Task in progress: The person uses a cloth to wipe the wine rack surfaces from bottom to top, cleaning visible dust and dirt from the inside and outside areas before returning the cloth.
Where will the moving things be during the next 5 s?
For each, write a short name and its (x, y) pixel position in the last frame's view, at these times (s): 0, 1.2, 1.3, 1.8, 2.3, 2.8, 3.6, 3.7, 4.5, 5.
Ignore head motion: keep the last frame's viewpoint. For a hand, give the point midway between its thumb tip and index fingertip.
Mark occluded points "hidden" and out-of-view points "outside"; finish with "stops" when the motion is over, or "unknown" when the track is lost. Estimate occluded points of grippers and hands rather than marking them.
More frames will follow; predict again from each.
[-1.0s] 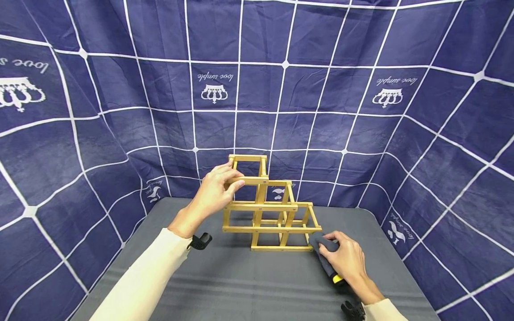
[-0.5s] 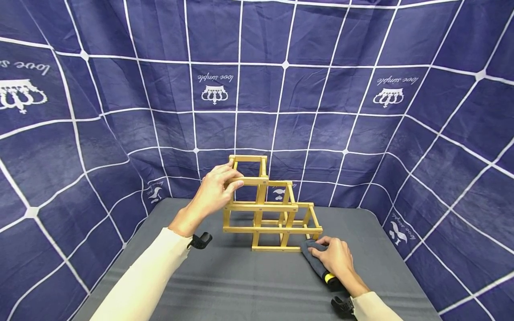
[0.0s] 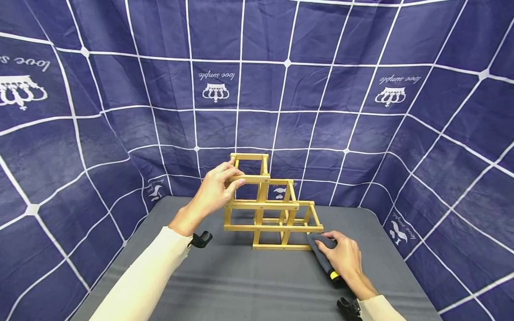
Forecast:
gray and yellow cloth: (324, 255) (307, 245) (303, 244) (270, 243) (240, 242) (240, 243) (302, 244) (312, 244) (317, 239) (298, 231)
right hand: (319, 241) (301, 234) (296, 234) (261, 234) (231, 234) (233, 231) (299, 233) (309, 233) (314, 227) (299, 219)

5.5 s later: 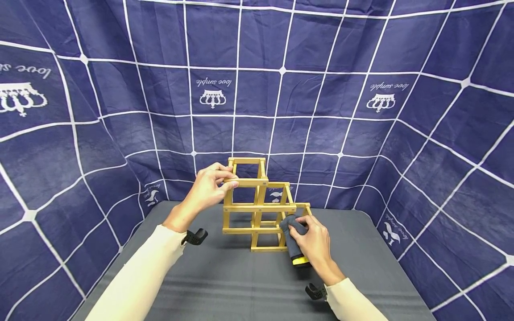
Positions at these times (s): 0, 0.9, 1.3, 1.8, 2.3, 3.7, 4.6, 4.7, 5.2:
gray and yellow cloth: (294, 240) (273, 240) (263, 234) (264, 240) (263, 237) (232, 240) (238, 237) (237, 233) (249, 226)
right hand: (292, 227) (272, 227) (262, 221) (259, 228) (260, 223) (228, 224) (235, 224) (234, 220) (245, 214)

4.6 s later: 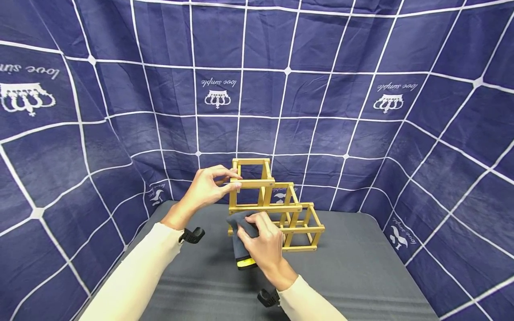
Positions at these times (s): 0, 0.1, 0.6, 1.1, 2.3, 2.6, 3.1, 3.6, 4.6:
gray and yellow cloth: (242, 238) (241, 234) (252, 227) (295, 226) (262, 227) (276, 208) (273, 218) (273, 211) (239, 214)
right hand: (239, 225) (237, 220) (249, 215) (295, 213) (259, 213) (276, 193) (269, 203) (271, 195) (235, 197)

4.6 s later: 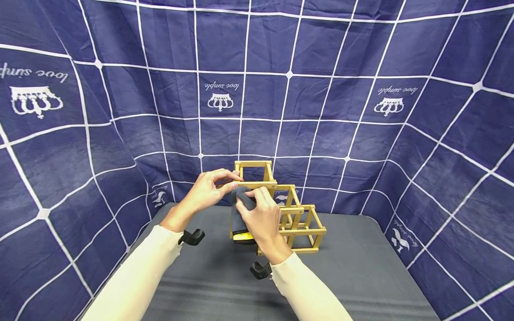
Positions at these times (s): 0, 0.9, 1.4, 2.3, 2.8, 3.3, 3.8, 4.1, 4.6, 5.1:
gray and yellow cloth: (242, 215) (243, 221) (248, 207) (247, 209) (270, 209) (315, 219) (336, 226) (341, 230) (343, 238) (332, 243)
left hand: (235, 184) (235, 183) (234, 179) (235, 180) (238, 184) (232, 177) (289, 212) (295, 212) (280, 214) (261, 210)
right hand: (238, 198) (239, 205) (248, 191) (246, 191) (270, 192) (318, 201) (342, 209) (347, 214) (347, 224) (332, 229)

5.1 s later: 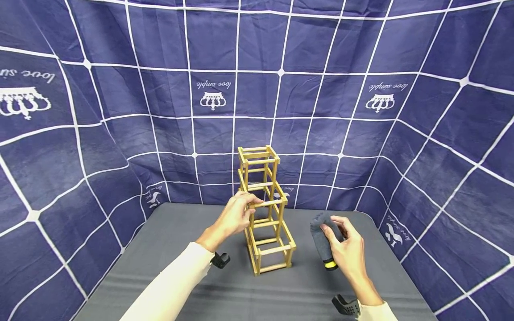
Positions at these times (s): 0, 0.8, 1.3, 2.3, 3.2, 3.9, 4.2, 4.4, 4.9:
gray and yellow cloth: (325, 239) (309, 250) (288, 266) (265, 281) (278, 275) (281, 278) (304, 274) (298, 271) (292, 280)
left hand: (255, 209) (253, 251) stops
right hand: (325, 225) (310, 236) (276, 257) (250, 273) (262, 270) (270, 268) (295, 262) (293, 261) (284, 268)

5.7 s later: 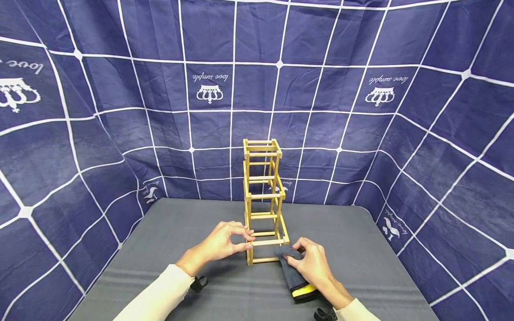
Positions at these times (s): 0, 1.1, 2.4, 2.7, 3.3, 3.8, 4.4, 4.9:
gray and yellow cloth: (296, 272) (269, 247) (293, 237) (289, 229) (280, 242) (263, 230) (263, 231) (262, 220)
right hand: (288, 258) (252, 248) (279, 232) (276, 224) (264, 230) (245, 222) (247, 224) (253, 211)

